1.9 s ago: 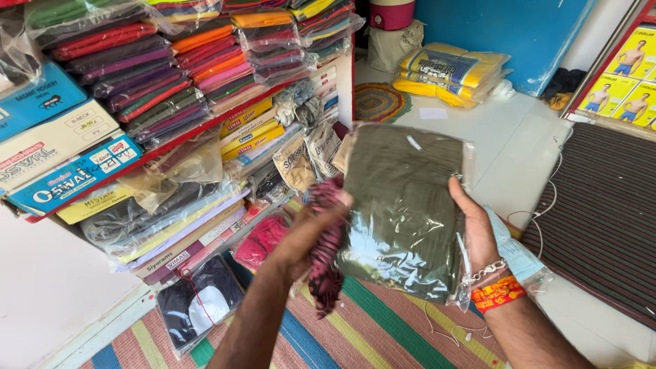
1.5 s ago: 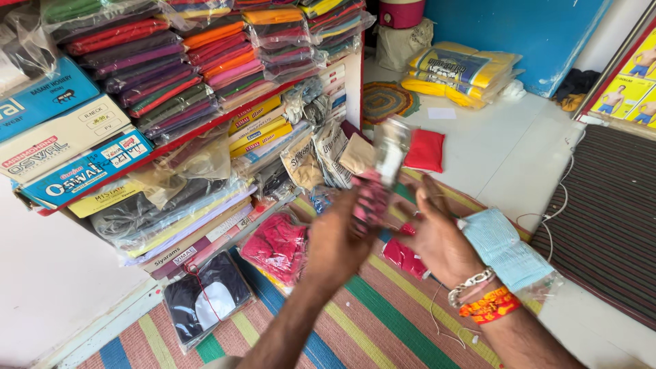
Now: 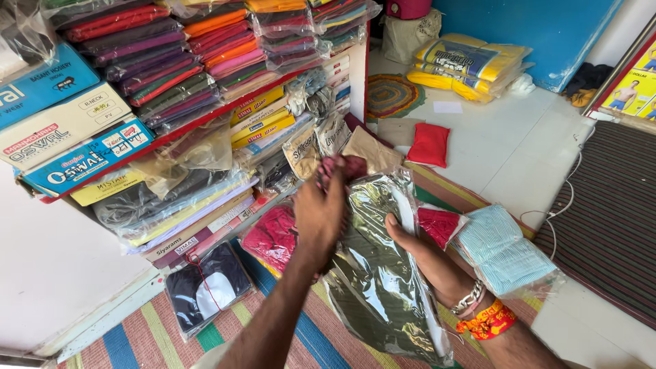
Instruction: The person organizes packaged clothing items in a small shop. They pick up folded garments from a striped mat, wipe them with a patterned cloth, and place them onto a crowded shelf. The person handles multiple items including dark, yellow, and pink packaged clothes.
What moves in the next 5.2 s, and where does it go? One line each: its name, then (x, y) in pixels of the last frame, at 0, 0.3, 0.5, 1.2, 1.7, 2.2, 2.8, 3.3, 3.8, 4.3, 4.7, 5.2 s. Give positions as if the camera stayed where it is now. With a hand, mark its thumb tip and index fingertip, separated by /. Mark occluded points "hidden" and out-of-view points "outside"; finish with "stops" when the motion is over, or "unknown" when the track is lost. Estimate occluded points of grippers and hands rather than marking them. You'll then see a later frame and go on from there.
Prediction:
olive green garment in clear plastic: (381, 266) (390, 293) (392, 252) (385, 236) (420, 177) (416, 186) (412, 177) (414, 180) (378, 203) (359, 272) (382, 289) (375, 286)
pink and black patterned cloth: (340, 172) (377, 186) (344, 180) (311, 182) (415, 235) (447, 241) (356, 243) (378, 260) (308, 184) (332, 189) (376, 196) (379, 203)
left hand: (344, 167)/(345, 186) (382, 203)/(371, 177) (370, 196)/(347, 167) (327, 166)/(330, 178) (428, 273)/(407, 219) (448, 293)/(449, 240) (319, 192)/(333, 201) (347, 215)/(354, 217) (332, 191)/(324, 182) (352, 192)/(337, 181) (387, 226)/(380, 197) (379, 224)/(371, 190)
right hand: (396, 226)/(378, 221) (392, 227)/(371, 221) (409, 205)/(382, 205) (431, 190)/(398, 195) (449, 188)/(417, 194) (458, 185)/(406, 203) (408, 202)/(400, 192) (402, 200)/(400, 189) (370, 216)/(368, 214) (350, 270)/(361, 258) (356, 251)/(358, 242) (353, 239)/(355, 222)

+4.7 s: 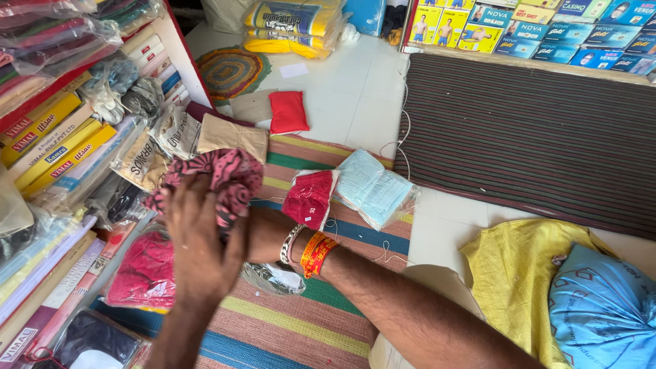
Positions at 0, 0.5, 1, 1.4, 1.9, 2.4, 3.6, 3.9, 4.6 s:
olive green garment in clear plastic: (269, 275) (258, 276) (229, 200) (213, 224) (165, 221) (156, 266) stops
pink and black patterned cloth: (213, 184) (222, 190) (163, 268) (117, 255) (75, 264) (114, 262) (334, 254) (333, 249) (240, 236)
crimson pink garment in clear plastic: (310, 199) (310, 199) (310, 199) (310, 199) (310, 199) (310, 199) (318, 201) (315, 204) (276, 143)
left hand: (238, 213)/(218, 184) (229, 213)/(209, 179) (166, 229)/(156, 222) (111, 205)/(107, 218) (49, 208)/(54, 217) (92, 203)/(100, 216) (322, 241)/(313, 234) (313, 226)/(318, 230) (245, 184)/(231, 179)
right hand: (228, 248)/(229, 237) (218, 237)/(217, 218) (244, 191)/(239, 179) (233, 214)/(222, 209) (176, 218)/(187, 217) (250, 185)/(248, 187) (368, 143)/(360, 146) (369, 148)/(364, 150) (334, 125)/(311, 144)

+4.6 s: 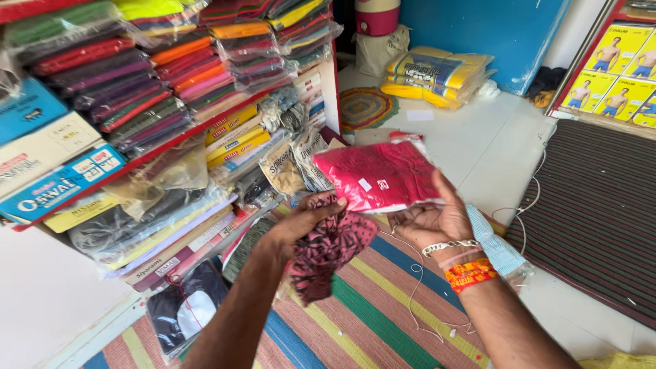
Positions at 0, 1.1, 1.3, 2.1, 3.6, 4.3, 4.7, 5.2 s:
pink and black patterned cloth: (328, 246) (310, 188) (337, 192) (318, 199) (307, 227) (301, 197) (328, 214) (304, 242)
crimson pink garment in clear plastic: (379, 176) (341, 233) (321, 230) (332, 277) (351, 222) (346, 212) (360, 205) (343, 206)
left hand: (345, 204)/(334, 197) (335, 197)/(314, 165) (350, 209)/(328, 172) (316, 184)/(304, 174) (302, 191)/(287, 185) (308, 199)/(300, 191) (334, 215)/(330, 199) (287, 225)/(298, 232)
right hand: (436, 173)/(411, 184) (369, 194)/(345, 190) (373, 200)/(353, 187) (339, 233)/(330, 226) (392, 172)/(374, 175) (379, 191)/(365, 188) (387, 185)/(374, 183) (369, 198)/(358, 194)

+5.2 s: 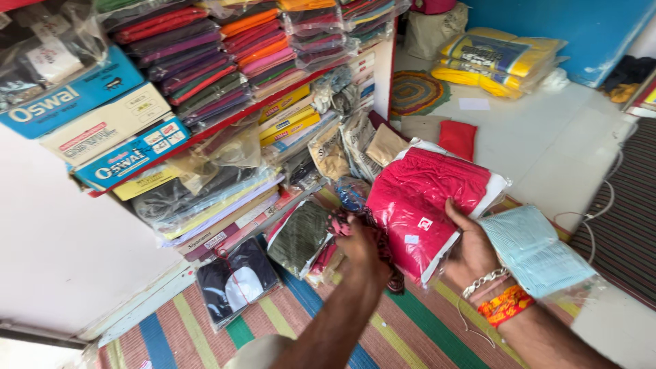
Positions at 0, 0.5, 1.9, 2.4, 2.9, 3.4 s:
pink and black patterned cloth: (364, 238) (386, 227) (346, 215) (343, 211) (354, 200) (390, 257)
crimson pink garment in clear plastic: (428, 207) (430, 188) (421, 217) (418, 261) stops
left hand: (350, 218)/(356, 226) (389, 224)/(397, 230) (339, 189)/(333, 192) (322, 185)/(338, 184) (341, 177)/(327, 183) (371, 181)/(371, 186)
right hand: (451, 200)/(434, 194) (454, 190)/(430, 188) (456, 203)/(439, 198) (454, 211)/(451, 203) (572, 165)/(584, 165) (441, 215)/(436, 205)

